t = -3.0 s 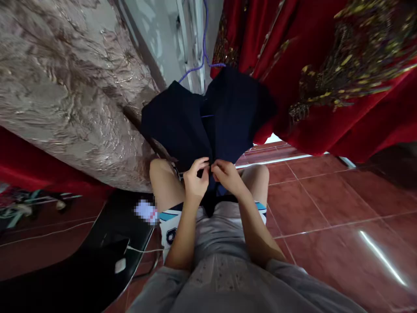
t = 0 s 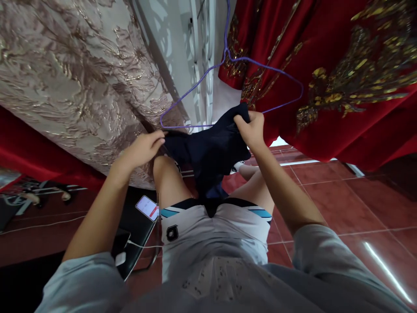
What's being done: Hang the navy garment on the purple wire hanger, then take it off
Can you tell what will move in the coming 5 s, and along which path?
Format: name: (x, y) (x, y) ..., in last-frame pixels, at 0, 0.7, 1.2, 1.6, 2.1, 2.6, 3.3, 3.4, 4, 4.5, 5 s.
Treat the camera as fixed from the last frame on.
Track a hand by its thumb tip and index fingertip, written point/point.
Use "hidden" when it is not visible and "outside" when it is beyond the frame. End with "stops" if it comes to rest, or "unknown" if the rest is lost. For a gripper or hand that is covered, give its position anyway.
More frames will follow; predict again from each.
navy garment: (210, 150) (220, 142) (211, 135) (221, 129) (222, 120) (197, 168) (197, 138) (198, 123) (216, 131) (212, 131) (208, 125)
purple wire hanger: (227, 80) (213, 76) (206, 75) (215, 68) (234, 47) (159, 104) (165, 85) (183, 47) (199, 74) stops
left hand: (165, 141)/(162, 145) (184, 95)/(179, 89) (182, 86)/(172, 74) (166, 94)/(161, 93) (161, 112)/(159, 109) (180, 105)/(187, 110) (155, 82)/(149, 77) (149, 65)/(151, 53) (201, 150)/(203, 141) (203, 160)/(194, 157) (213, 163)/(211, 167)
right hand: (237, 117)/(247, 125) (276, 107)/(276, 102) unknown

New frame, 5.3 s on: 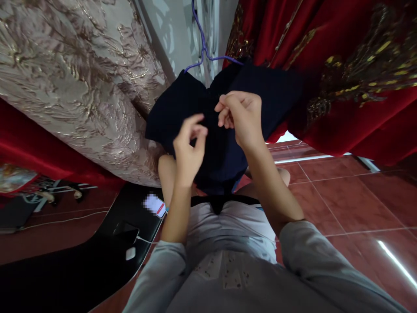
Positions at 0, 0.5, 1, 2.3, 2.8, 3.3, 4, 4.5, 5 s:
navy garment: (215, 126) (219, 120) (220, 154) (210, 151) (228, 127) (223, 124) (184, 196) (206, 116) (215, 135)
purple wire hanger: (206, 68) (206, 68) (206, 68) (214, 73) (202, 65) (204, 60) (192, 129) (232, 44) (226, 68)
left hand: (204, 131)/(206, 120) (140, 78)/(145, 79) (183, 149)/(183, 151) (174, 105)/(174, 96) (161, 83)/(158, 83) (179, 82)/(173, 84) (230, 121)/(218, 132) (155, 118)/(171, 115) (181, 149)/(178, 145)
right hand: (217, 85)/(217, 111) (210, 128)/(212, 139) (230, 151)/(231, 161) (239, 115)/(240, 116) unknown

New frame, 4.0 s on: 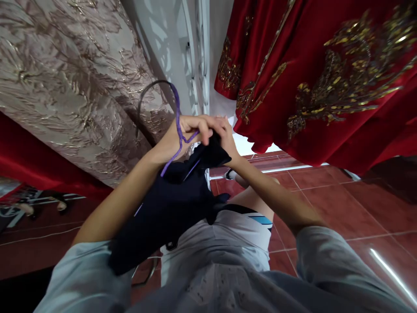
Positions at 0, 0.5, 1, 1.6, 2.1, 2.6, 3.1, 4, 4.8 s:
navy garment: (176, 204) (199, 129) (207, 145) (209, 141) (211, 139) (210, 135) (217, 139) (226, 131) (214, 170)
purple wire hanger: (180, 146) (218, 72) (212, 94) stops
left hand: (217, 136)/(208, 144) (151, 130)/(166, 127) (175, 158)/(173, 154) (208, 178)/(210, 175) (212, 175)/(211, 179) (220, 169)/(221, 169) (223, 116)/(223, 113) (180, 145)/(179, 147) (206, 169)/(207, 167)
right hand: (203, 147)/(204, 121) (243, 117)/(257, 83) (232, 134)/(246, 115) (210, 172)/(219, 185) (211, 175)/(214, 178) (232, 89)/(225, 110) (218, 108)/(224, 124) (213, 148)/(217, 155) (212, 134)/(211, 137)

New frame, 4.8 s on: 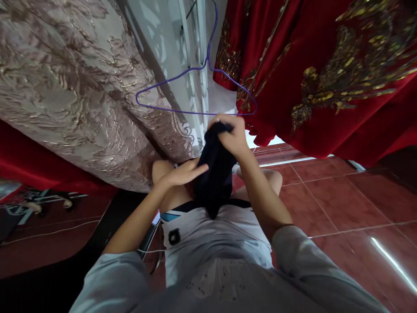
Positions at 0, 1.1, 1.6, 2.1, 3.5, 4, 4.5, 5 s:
navy garment: (214, 165) (222, 140) (218, 138) (212, 138) (192, 159) (216, 138) (211, 134) (209, 134)
purple wire hanger: (202, 84) (218, 75) (206, 77) (208, 80) (163, 114) (198, 80) (192, 81) (192, 81)
left hand: (206, 165)/(207, 162) (180, 101)/(183, 101) (166, 92)/(159, 94) (156, 110)/(153, 110) (163, 110)/(160, 109) (191, 76)/(192, 74) (189, 145)/(190, 138) (207, 164)/(207, 167)
right hand: (211, 128)/(210, 130) (276, 100)/(284, 85) unknown

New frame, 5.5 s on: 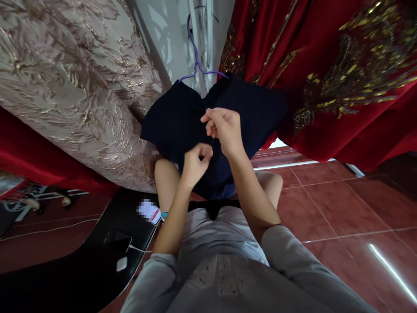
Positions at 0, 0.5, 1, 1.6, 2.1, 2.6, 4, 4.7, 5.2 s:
navy garment: (208, 130) (209, 131) (221, 132) (217, 147) (209, 181) (209, 163) (219, 132) (187, 198) (208, 125)
purple wire hanger: (198, 80) (198, 80) (198, 80) (198, 80) (198, 80) (198, 80) (200, 78) (192, 134) (230, 54)
left hand: (209, 152)/(211, 150) (148, 87)/(153, 92) (150, 134)/(156, 135) (181, 152)/(185, 153) (190, 158)/(201, 147) (175, 168)/(170, 171) (169, 94)/(166, 99) (217, 121)/(202, 138) (152, 122)/(171, 121)
right hand: (202, 99)/(202, 119) (201, 141)/(201, 152) (227, 158)/(225, 166) (223, 158)/(223, 166) (203, 164)/(208, 165) (227, 130)/(228, 130) (309, 65)/(258, 99) (204, 147)/(207, 108) (249, 103)/(272, 71)

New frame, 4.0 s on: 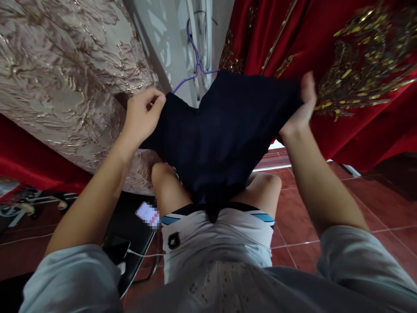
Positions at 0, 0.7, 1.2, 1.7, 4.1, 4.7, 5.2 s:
navy garment: (218, 135) (186, 201) (207, 128) (212, 140) (225, 131) (218, 181) (210, 165)
purple wire hanger: (199, 83) (194, 139) (229, 60) (215, 89) stops
left hand: (168, 98)/(165, 102) (216, 125)/(201, 141) (152, 126)/(170, 125) (179, 156)/(174, 150) (170, 135)/(169, 138) (203, 154)/(201, 154) (193, 171)/(187, 175)
right hand: (305, 71)/(256, 103) (203, 150)/(206, 111) (248, 107)/(269, 75) (232, 146)/(253, 123) (210, 151)/(212, 159) (202, 172)/(202, 160) (218, 120)/(214, 122)

